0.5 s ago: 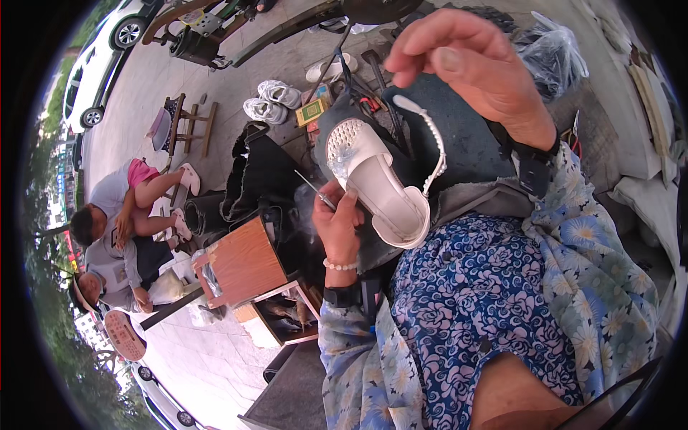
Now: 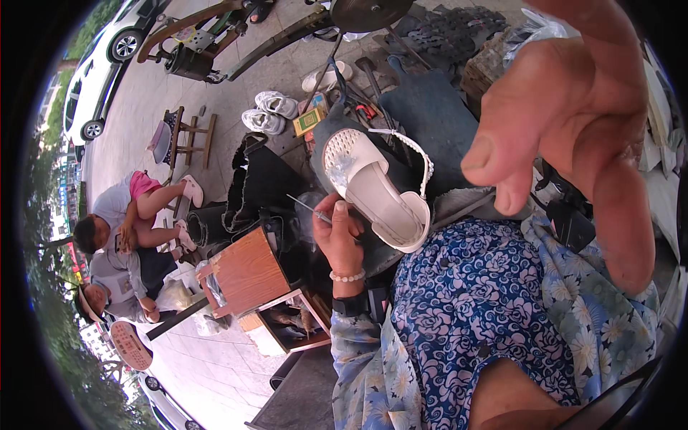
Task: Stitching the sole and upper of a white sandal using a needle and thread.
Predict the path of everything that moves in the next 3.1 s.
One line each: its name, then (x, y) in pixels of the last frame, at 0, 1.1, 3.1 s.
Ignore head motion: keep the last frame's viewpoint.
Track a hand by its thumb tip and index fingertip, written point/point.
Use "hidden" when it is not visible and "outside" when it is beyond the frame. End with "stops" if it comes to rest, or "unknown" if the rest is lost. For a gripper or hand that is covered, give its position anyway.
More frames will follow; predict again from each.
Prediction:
left hand: (339, 205)/(337, 198) (319, 215)/(327, 205) (350, 233)/(345, 224)
right hand: (614, 274)/(520, 4) (569, 54)/outside (559, 129)/(562, 134)

